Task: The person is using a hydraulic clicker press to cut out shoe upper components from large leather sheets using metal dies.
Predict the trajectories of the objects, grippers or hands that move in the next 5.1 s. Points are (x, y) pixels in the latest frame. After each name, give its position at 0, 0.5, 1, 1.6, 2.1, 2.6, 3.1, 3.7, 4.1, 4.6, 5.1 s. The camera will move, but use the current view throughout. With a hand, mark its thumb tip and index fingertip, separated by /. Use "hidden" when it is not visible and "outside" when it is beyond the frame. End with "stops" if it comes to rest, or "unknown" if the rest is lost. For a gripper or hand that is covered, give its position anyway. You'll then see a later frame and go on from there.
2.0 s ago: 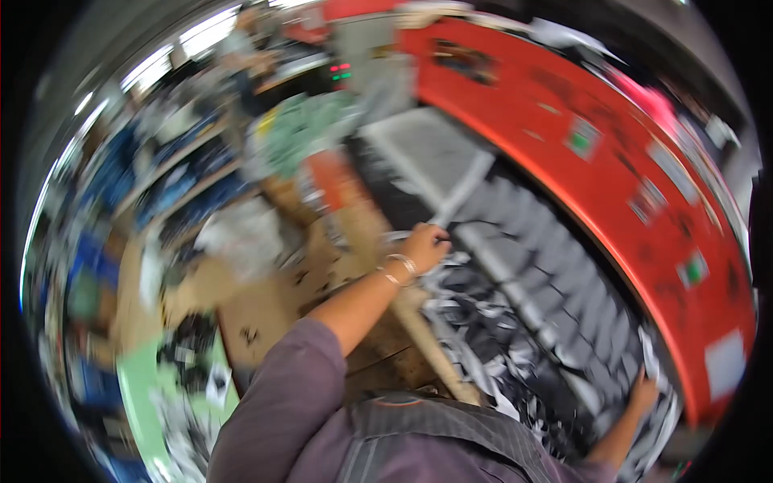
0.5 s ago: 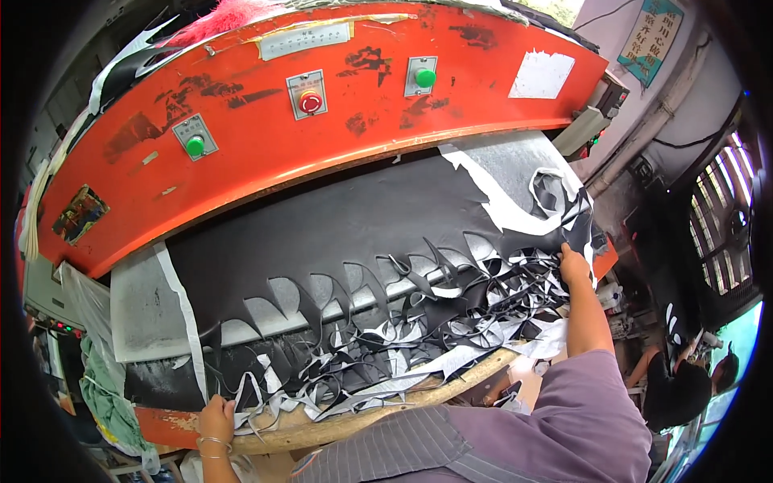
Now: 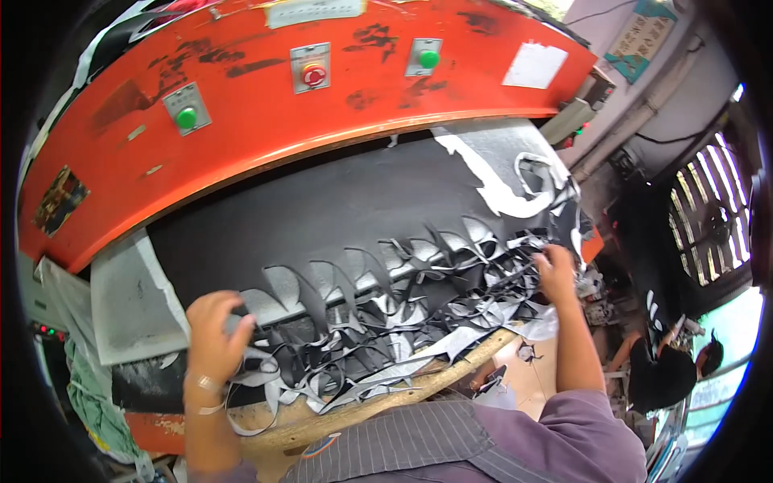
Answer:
black leather sheet: (350, 229) (365, 224) (410, 208) stops
curved metal cutting die: hidden (495, 283) (518, 287) (569, 272) (465, 180) (458, 174) (460, 178) (467, 189) stops
sliding press table with wooden handle: (356, 290) (356, 290) (356, 290) (356, 290) (356, 290) (356, 290) (356, 290) (356, 290) (356, 290) (384, 289) (401, 287)
left hand: (251, 325)/(238, 308) (323, 320)/(324, 298) (392, 277)/(378, 250) (477, 232)/(474, 207) (490, 261)/(488, 232) (441, 203)/(428, 169) (439, 214)/(436, 179) (351, 201)/(346, 192) (120, 260)/(143, 267) (444, 370)/(427, 367) (437, 367)/(420, 362)
right hand: (536, 258)/(543, 249) (496, 282)/(500, 281) (520, 304)/(518, 297) (578, 279)/(574, 275) (473, 198)/(469, 192) (462, 223)/(473, 179) (467, 226)/(474, 189) (507, 218)/(516, 189) (506, 154)/(515, 140) (470, 357)/(470, 336) (483, 263)/(484, 245)

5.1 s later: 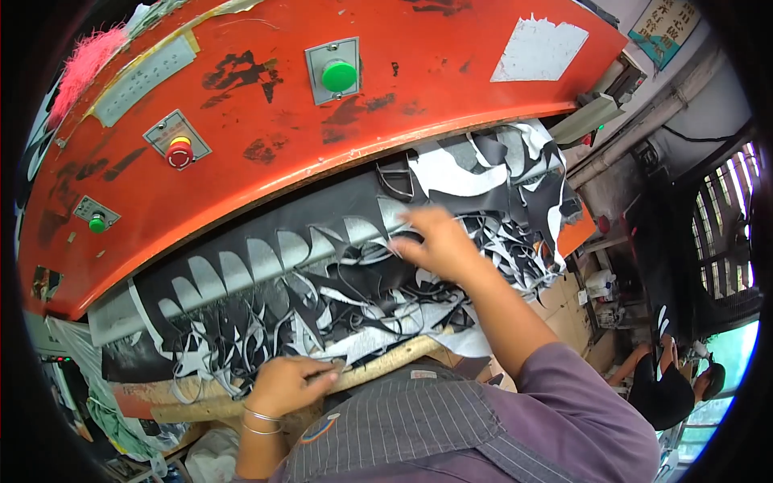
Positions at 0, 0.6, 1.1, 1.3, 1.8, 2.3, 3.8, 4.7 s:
black leather sheet: (326, 229) (326, 229) (326, 229) (305, 218) (316, 241) stops
curved metal cutting die: (395, 173) (357, 161) (360, 155) (356, 162) (351, 214) hidden (322, 175) hidden
sliding press table with wooden handle: (338, 278) (339, 253) (339, 253) (332, 261) (295, 303) (317, 302) (319, 280) (319, 280)
left hand: (329, 368)/(320, 359) (339, 251)/(336, 227) (347, 197)/(331, 168) (345, 200)/(330, 172) (92, 263)/(105, 257) (347, 370)/(340, 365) (310, 228)/(303, 190) (96, 264)/(110, 279)
right hand: (395, 258)/(403, 236) (362, 212)/(381, 203) (357, 217)/(369, 209) (357, 224)/(367, 207) (338, 151)/(361, 119) (382, 377)/(378, 352) (330, 235)/(338, 222) (382, 117)/(401, 118)

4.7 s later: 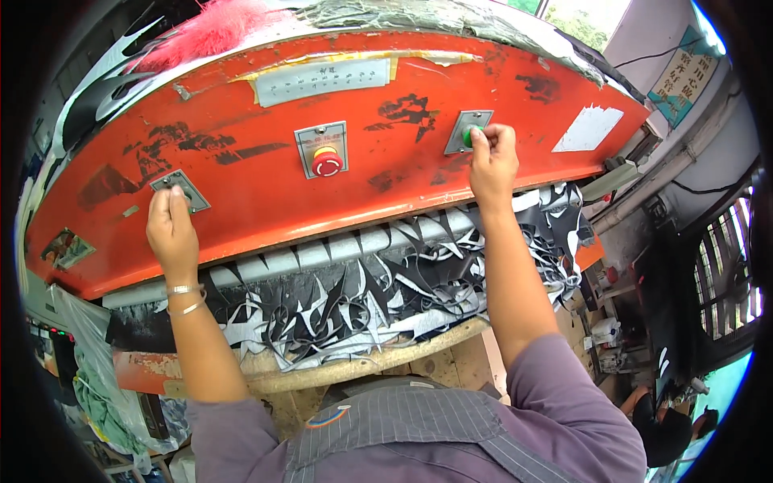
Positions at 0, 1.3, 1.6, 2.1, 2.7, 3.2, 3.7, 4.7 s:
black leather sheet: (368, 254) (368, 254) (368, 254) (350, 244) (359, 244) stops
curved metal cutting die: hidden (412, 177) (368, 178) (369, 180) hidden hidden (369, 203) (343, 183)
left hand: (173, 188)/(180, 210) (329, 255)/(327, 251) (345, 217)/(340, 183) (348, 221)/(344, 185) (173, 178)/(177, 192) (365, 373)/(350, 360) (333, 354)/(327, 342) (319, 217)/(324, 189)
right hand: (472, 130)/(482, 134) (404, 217)/(419, 218) (362, 223)/(375, 213) (365, 226)/(375, 210) (457, 108)/(471, 107) (372, 371)/(372, 348) (376, 293)/(380, 268) (341, 232)/(348, 221)

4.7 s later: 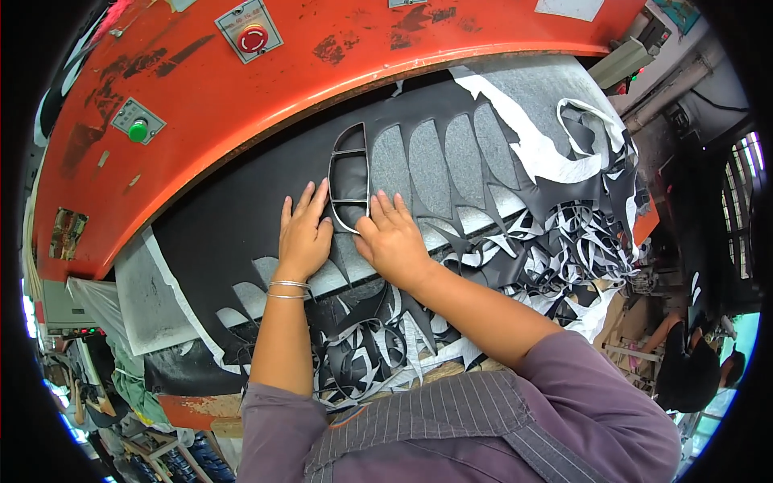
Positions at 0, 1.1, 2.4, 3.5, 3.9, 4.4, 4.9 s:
black leather sheet: (368, 211) (368, 211) (368, 211) (368, 211) (366, 207) (344, 243) (344, 243)
curved metal cutting die: (349, 178) hidden (347, 222) (317, 192) (318, 192) (294, 261) (301, 241)
stack of cut leather pieces: hidden hidden hidden (291, 218) (296, 221) (143, 241) (314, 395)
sliding press table with wooden handle: (380, 266) (380, 266) (380, 266) (380, 266) (366, 266) (323, 335) (332, 312)
left hand: (326, 220)/(325, 181) (307, 367)/(304, 373) (302, 266)/(319, 247) (312, 244)/(297, 206) (314, 250)/(297, 209) (167, 218)/(132, 218) (319, 411)/(294, 388)
right hand: (358, 238)/(366, 223) (422, 329)/(426, 306) (365, 269)/(365, 226) (329, 248)/(330, 204) (327, 250)/(330, 205) (489, 23)/(543, 17) (358, 413)/(347, 381)

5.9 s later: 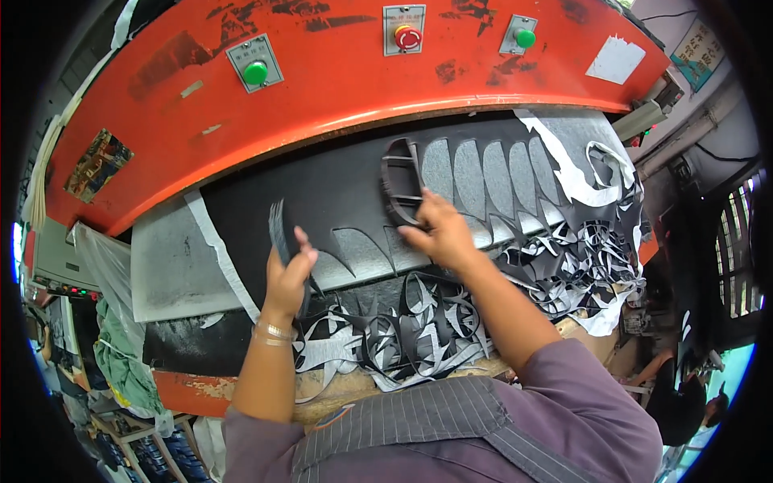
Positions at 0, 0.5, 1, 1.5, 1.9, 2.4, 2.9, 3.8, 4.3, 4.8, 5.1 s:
curved metal cutting die: (403, 181) (369, 182) (368, 194) (368, 194) (368, 194) (368, 194) (336, 170) (332, 190) stops
stack of cut leather pieces: (281, 235) (336, 218) (311, 201) (269, 211) (347, 405) (339, 383) (277, 216) (281, 198) (263, 204) (340, 397) (336, 387)
sliding press table with wooden handle: (399, 272) (399, 272) (399, 272) (399, 272) (400, 291) (383, 273) stops
left hand: (311, 253)/(309, 237) (352, 231)/(345, 195) (331, 208)/(320, 185) (300, 239)/(271, 205) (353, 422)/(330, 402) (348, 409)/(335, 390) (298, 227)/(304, 212) (301, 194)/(293, 181) (281, 237)/(258, 215) (343, 416)/(322, 398) (337, 412)/(321, 391)
right hand: (402, 231)/(423, 223) (363, 233)/(377, 217) (391, 185)/(424, 149) (561, 92)/(585, 81) (378, 423)/(381, 401) (368, 278)/(380, 255) (345, 219)/(359, 206) (401, 157)/(443, 125) (536, 100)/(562, 93) (359, 413)/(365, 401) (347, 333)/(356, 306)

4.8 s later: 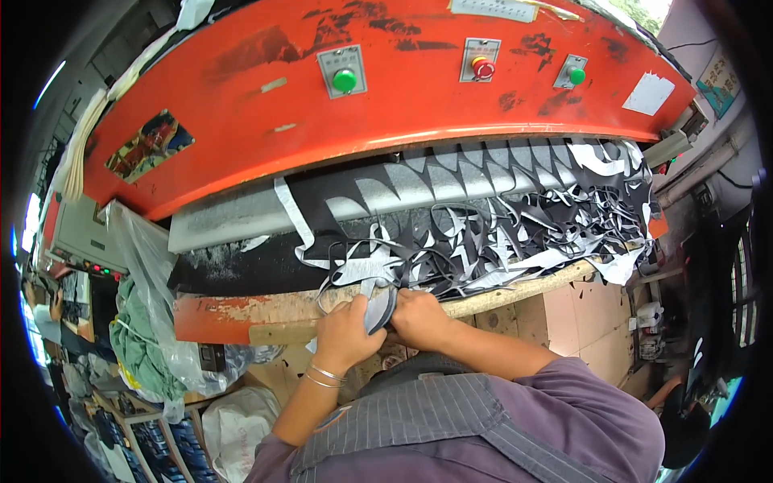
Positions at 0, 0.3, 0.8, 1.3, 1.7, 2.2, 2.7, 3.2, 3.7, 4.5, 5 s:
curved metal cutting die: (389, 138) (389, 138) (394, 133) (367, 142) (364, 145) (366, 151) (369, 158) (371, 164) (341, 164) (346, 169) hidden
stack of cut leather pieces: (379, 310) (374, 305) (299, 191) (340, 185) (330, 178) (368, 107) (377, 310) (350, 268) (322, 210) (327, 204) (379, 97)
sliding press table with wooden handle: (417, 223) (414, 227) (406, 230) (406, 230) (420, 218) (442, 214) (421, 239) (401, 230) (401, 230) (413, 214) (418, 210)
left hand: (379, 330)/(363, 311) (373, 328)/(360, 309) (323, 195)/(330, 186) (354, 188)/(349, 162) (346, 178)/(342, 158) (373, 130)/(358, 104) (380, 330)/(363, 316) (361, 284)/(347, 271) (333, 213)/(323, 192) (335, 209)/(321, 186) (380, 112)/(365, 88)
right hand: (391, 333)/(398, 321) (391, 251)/(400, 232) (403, 168)/(417, 166) (374, 190)/(381, 178) (372, 186)/(379, 161) (584, 70)/(609, 79) (400, 336)/(403, 316) (387, 221)/(395, 203) (361, 209)/(370, 196) (354, 210)/(360, 183) (589, 58)/(613, 69)

